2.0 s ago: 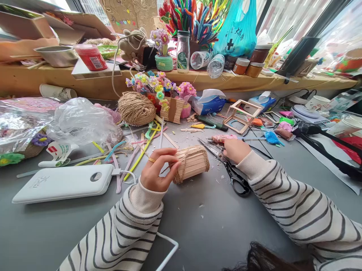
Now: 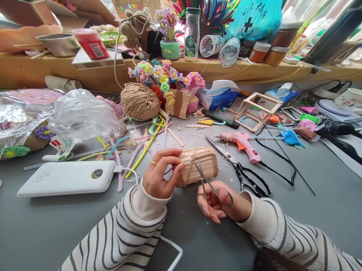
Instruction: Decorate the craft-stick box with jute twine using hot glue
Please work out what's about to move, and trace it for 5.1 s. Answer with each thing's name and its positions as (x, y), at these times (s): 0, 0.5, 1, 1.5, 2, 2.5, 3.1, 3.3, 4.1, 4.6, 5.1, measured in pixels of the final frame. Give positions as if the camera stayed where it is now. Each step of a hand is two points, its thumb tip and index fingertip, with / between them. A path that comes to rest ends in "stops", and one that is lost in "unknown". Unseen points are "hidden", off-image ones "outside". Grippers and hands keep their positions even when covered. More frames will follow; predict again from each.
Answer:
small silver scissors: (206, 183) (200, 183) (197, 180) (197, 181) (197, 180) stops
right hand: (224, 188)/(207, 211) (214, 186)/(200, 210) (207, 187)/(198, 209) (203, 188)/(198, 206) (203, 189)/(199, 205) (205, 186)/(200, 204) (200, 188)/(204, 205) (204, 188)/(203, 207) (197, 190)/(207, 204) (201, 185)/(208, 207) (201, 187)/(208, 205)

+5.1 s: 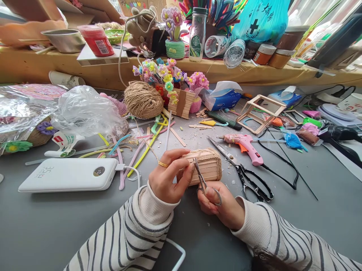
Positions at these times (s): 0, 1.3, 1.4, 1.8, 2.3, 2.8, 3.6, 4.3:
small silver scissors: (201, 178) (201, 177) (201, 177) (201, 177) (248, 148) (229, 157) hidden hidden
jute twine strand: (193, 163) (194, 162) (193, 162) (192, 162) (195, 162) (204, 160) (206, 158) (202, 158)
left hand: (188, 167)/(191, 166) (188, 167)/(191, 168) (188, 167)/(191, 167) (186, 167)/(188, 168) (188, 170)/(191, 170) (193, 178)/(199, 180) (194, 174)/(199, 176) (187, 172)/(194, 173)
right hand: (205, 188)/(210, 206) (206, 187)/(205, 208) (205, 187)/(206, 207) (204, 189)/(206, 208) (234, 159)/(238, 164) (228, 163)/(231, 163) (218, 155)/(218, 163) (213, 155)/(212, 162)

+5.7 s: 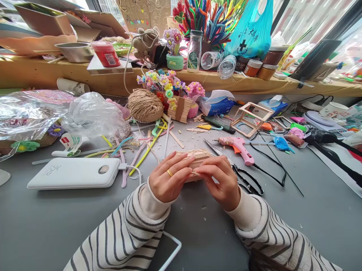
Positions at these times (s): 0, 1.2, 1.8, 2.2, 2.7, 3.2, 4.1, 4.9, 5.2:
jute twine strand: (194, 169) (195, 170) (202, 165) (203, 159) stops
left hand: (189, 175)/(191, 173) (193, 174)/(193, 172) (189, 172)/(192, 171) (192, 173)/(191, 166) (188, 168)/(193, 163) (192, 169)/(194, 163) (190, 168)/(194, 163) (192, 168)/(198, 165) (191, 167)/(197, 164)
right hand: (201, 172)/(196, 173) (199, 171)/(197, 173) (213, 162)/(212, 164) (216, 160)/(214, 162) (217, 158)/(216, 160) (211, 160)/(211, 160) (212, 161)/(211, 161) (211, 160)/(217, 155) (213, 159)/(211, 162)

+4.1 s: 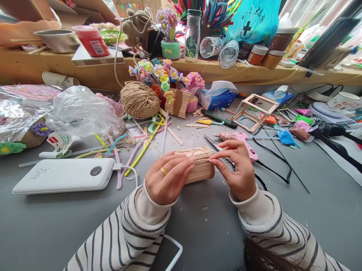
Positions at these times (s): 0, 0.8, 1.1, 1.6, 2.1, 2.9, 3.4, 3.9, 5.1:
jute twine strand: (202, 159) (203, 160) (203, 159) (204, 159) (204, 159) (192, 163) (194, 162) (194, 160) (182, 160)
left hand: (189, 167)/(194, 163) (191, 167)/(197, 164) (191, 166)/(197, 164) (191, 168)/(199, 165) (192, 169)/(199, 166) (181, 168)/(184, 167) (196, 196)/(205, 187) (194, 187)/(205, 178) (178, 177)/(175, 159)
right hand: (213, 159)/(212, 159) (212, 159)/(219, 153) (214, 157)/(212, 161) (209, 159)/(209, 161) (210, 158)/(208, 162) (209, 162)/(209, 167) (209, 163)/(208, 167) (211, 162)/(208, 167) (208, 169)/(211, 173)

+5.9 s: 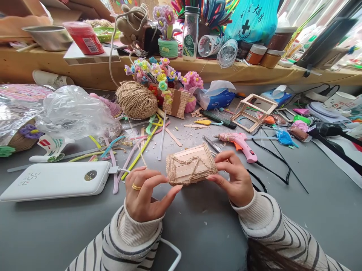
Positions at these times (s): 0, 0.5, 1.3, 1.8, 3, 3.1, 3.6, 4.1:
jute twine strand: (173, 178) (173, 174) (199, 156) (191, 158) (191, 168) (191, 168) (190, 165) (189, 164)
left hand: (177, 182)/(167, 181) (174, 172)/(167, 174) (189, 176)/(198, 163) (182, 166)/(187, 165) (180, 169)/(183, 169) (179, 169)/(183, 169) (178, 167)/(180, 166) (179, 168)/(181, 166)
right hand: (208, 175)/(209, 174) (209, 161)/(213, 170) (216, 153)/(209, 163) (213, 156)/(210, 163) (236, 144)/(244, 142) (238, 142)/(247, 140) (235, 150)/(248, 140) (231, 154)/(241, 143)

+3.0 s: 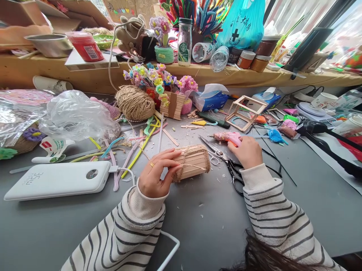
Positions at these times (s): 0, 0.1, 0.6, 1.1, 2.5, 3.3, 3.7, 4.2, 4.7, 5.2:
right hand: (230, 143)/(238, 141) (232, 141)/(240, 139) (228, 147)/(239, 138) (224, 151)/(232, 140) (228, 148)/(236, 144) (229, 148)/(235, 143) (230, 148)/(236, 141) (232, 148)/(237, 141) stops

